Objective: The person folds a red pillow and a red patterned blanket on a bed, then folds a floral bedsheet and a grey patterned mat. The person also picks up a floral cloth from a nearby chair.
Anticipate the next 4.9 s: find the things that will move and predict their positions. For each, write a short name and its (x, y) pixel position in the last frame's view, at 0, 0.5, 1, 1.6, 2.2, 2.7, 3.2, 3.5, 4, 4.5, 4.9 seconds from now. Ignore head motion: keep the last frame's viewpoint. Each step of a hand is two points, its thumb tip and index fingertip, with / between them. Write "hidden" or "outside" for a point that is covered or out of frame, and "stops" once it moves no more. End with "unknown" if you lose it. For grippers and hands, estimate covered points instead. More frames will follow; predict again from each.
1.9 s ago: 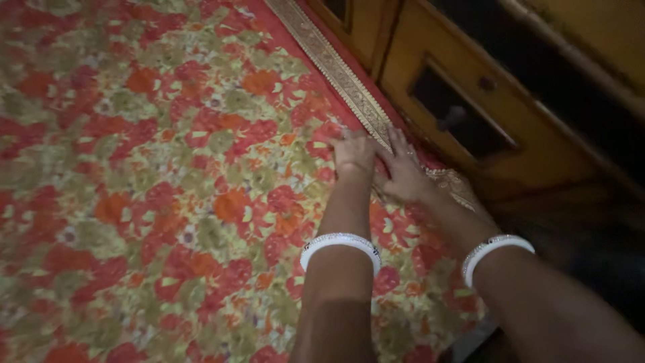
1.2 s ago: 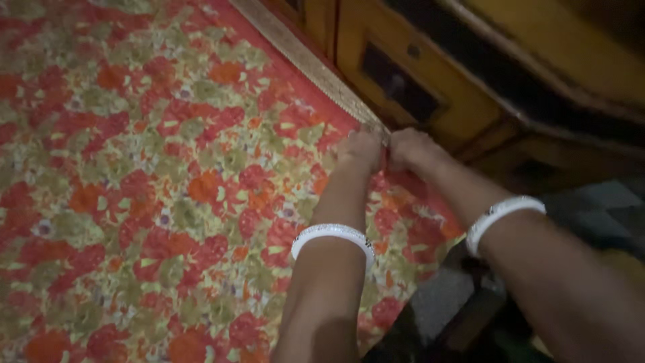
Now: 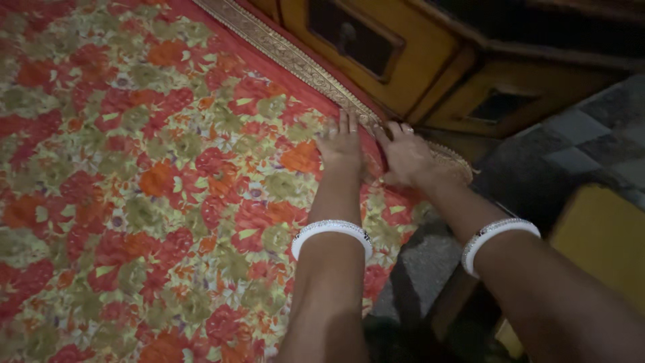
red floral bedsheet: (171, 182) (158, 181) (163, 178) (148, 181) (154, 187) (117, 247) (117, 247) (117, 247) (107, 253) (107, 254) (109, 264)
left hand: (370, 182)/(351, 106) (381, 157)/(381, 142) (362, 151)/(364, 135) (327, 124)/(325, 90) (317, 117)/(316, 88) (298, 144)/(291, 124) (62, 260)/(51, 229) outside outside outside outside
right hand: (388, 178)/(380, 125) (397, 177)/(389, 157) (388, 172)/(387, 158) (361, 156)/(339, 108) (335, 159)/(323, 104) (316, 168)/(313, 130) (124, 290)/(105, 249) outside outside outside outside

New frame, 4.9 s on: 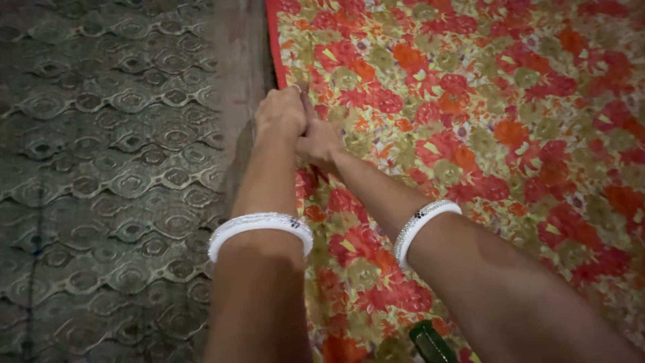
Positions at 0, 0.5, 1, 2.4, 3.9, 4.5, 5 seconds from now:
red floral bedsheet: (469, 151) (459, 143) outside stops
left hand: (299, 102)/(296, 96) (286, 131)/(287, 106) (238, 194)/(228, 139) unknown
right hand: (287, 145)/(310, 91) (284, 163)/(306, 103) (248, 199)/(250, 115) (43, 41)/(76, 3) unknown

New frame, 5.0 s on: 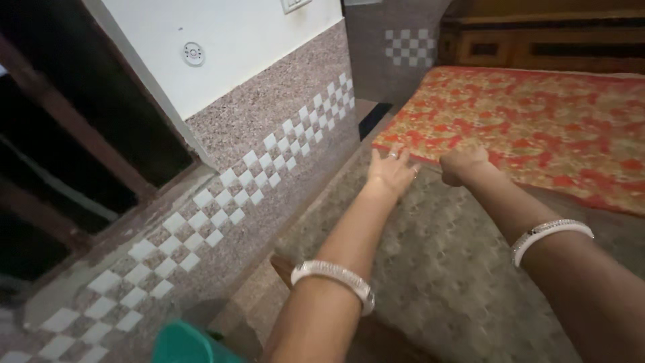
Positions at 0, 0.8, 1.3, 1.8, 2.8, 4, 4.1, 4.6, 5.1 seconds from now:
red floral bedsheet: (534, 126) (534, 126) (534, 126) (534, 126) (534, 126) (555, 136) (554, 140) (561, 150) (552, 141)
left hand: (406, 179)/(418, 167) (328, 125)/(342, 116) (339, 109)/(354, 99) (370, 62)/(386, 53) (439, 9)/(446, 6) (501, 89)/(500, 91) (502, 91)/(500, 95) (497, 97)/(500, 99) (490, 86)/(496, 85)
right hand: (455, 173)/(455, 169) (397, 144)/(405, 136) (401, 121)/(407, 121) (438, 86)/(444, 87) (484, 35)/(488, 37) (501, 75)/(507, 69) (504, 77)/(508, 73) (502, 85)/(504, 84) (489, 81)/(506, 75)

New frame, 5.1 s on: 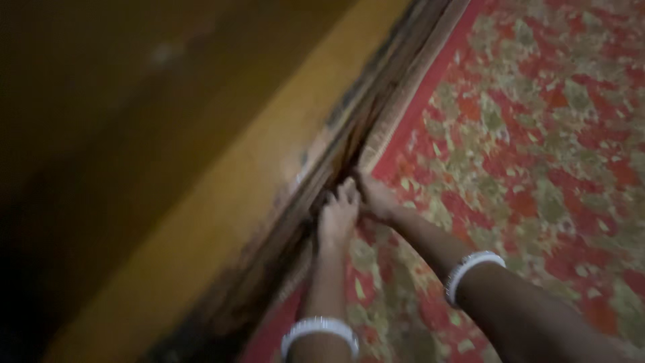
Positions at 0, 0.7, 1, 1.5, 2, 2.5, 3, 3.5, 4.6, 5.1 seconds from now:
red floral bedsheet: (509, 187) (464, 208) (453, 212) (465, 221) (477, 216) (453, 183) (453, 183) (453, 183) (454, 320) outside
left hand: (347, 204)/(350, 191) (247, 271)/(241, 249) (252, 262)/(255, 244) (256, 272)/(256, 251) (251, 277)/(245, 254) (433, 282)/(434, 256) (559, 252)/(555, 226) outside outside outside
right hand: (348, 205)/(351, 167) (271, 304)/(253, 260) (264, 279)/(266, 237) (275, 309)/(264, 267) (281, 328)/(270, 278) (515, 308)/(521, 270) (643, 280)/(643, 245) outside outside outside

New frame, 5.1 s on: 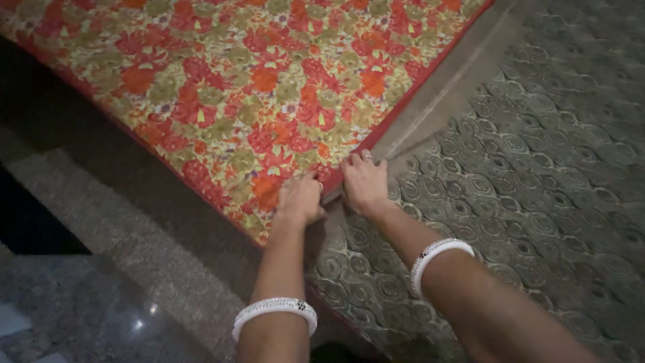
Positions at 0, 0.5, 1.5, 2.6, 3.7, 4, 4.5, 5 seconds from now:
red floral bedsheet: (252, 86) (272, 131) stops
grey patterned mat: (514, 197) (514, 197) (514, 197) (514, 197) (527, 255) (554, 258) (611, 207) (611, 207)
left hand: (323, 218)/(317, 194) (308, 232)/(301, 204) outside outside outside outside outside outside
right hand: (352, 184)/(348, 170) (346, 263)/(336, 214) outside outside outside outside outside outside

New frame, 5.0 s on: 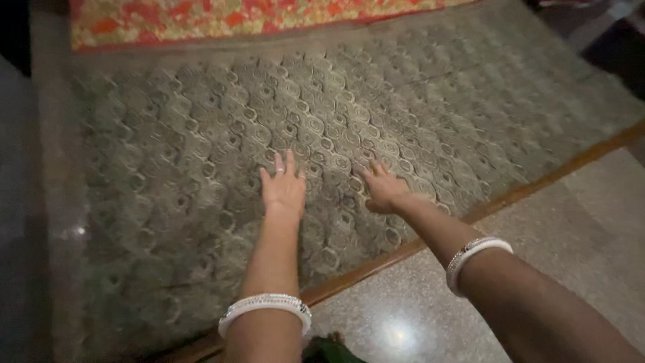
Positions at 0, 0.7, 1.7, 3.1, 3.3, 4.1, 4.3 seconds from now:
grey patterned mat: (312, 156) (312, 156) (351, 146) (355, 142) (355, 142) (344, 152) (345, 149)
left hand: (296, 193)/(300, 169) (370, 213)/(352, 171) (353, 213)/(359, 171) (365, 196)/(359, 165) (368, 199)/(351, 167) (318, 194)/(320, 168) (324, 191)/(334, 163)
right hand: (373, 204)/(357, 169) (396, 216)/(377, 177) (405, 181)/(398, 170) (409, 190)/(397, 164) (390, 199)/(375, 171) (390, 182)/(363, 160) (388, 192)/(364, 162)

